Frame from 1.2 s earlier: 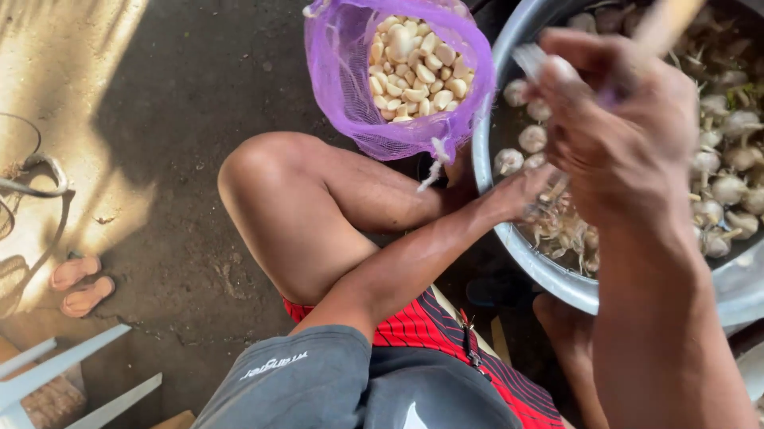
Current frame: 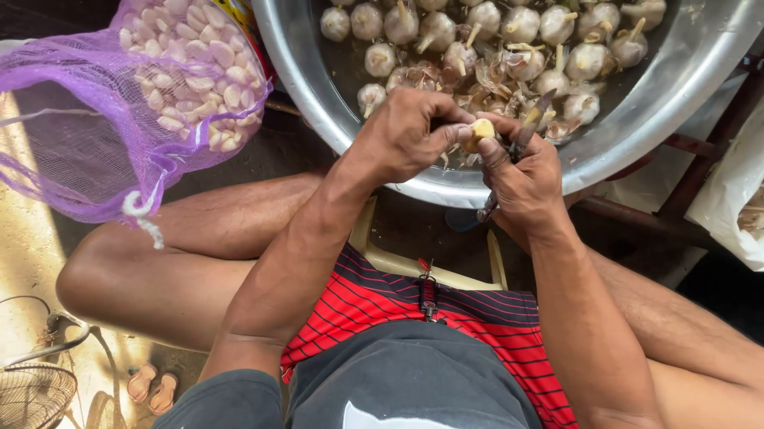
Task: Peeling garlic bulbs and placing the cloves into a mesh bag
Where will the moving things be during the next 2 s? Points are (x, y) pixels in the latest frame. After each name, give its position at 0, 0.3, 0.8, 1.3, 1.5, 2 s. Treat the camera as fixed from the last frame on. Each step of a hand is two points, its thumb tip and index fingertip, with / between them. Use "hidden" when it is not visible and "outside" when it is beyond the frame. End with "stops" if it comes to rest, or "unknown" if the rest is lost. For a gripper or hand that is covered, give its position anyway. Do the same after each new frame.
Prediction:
yellowish garlic clove: (481, 130) (484, 132) (489, 141) (481, 137) (473, 130) (450, 130)
left hand: (469, 125)/(467, 135) (473, 123)/(463, 133) (479, 142)/(470, 137) (483, 142)/(492, 103) (474, 138)/(473, 127) (472, 132)/(477, 117)
right hand: (479, 136)/(477, 117) (483, 139)/(485, 115) (485, 146)/(487, 132) (493, 142)/(495, 121) (482, 139)/(490, 127) (472, 145)/(482, 124)

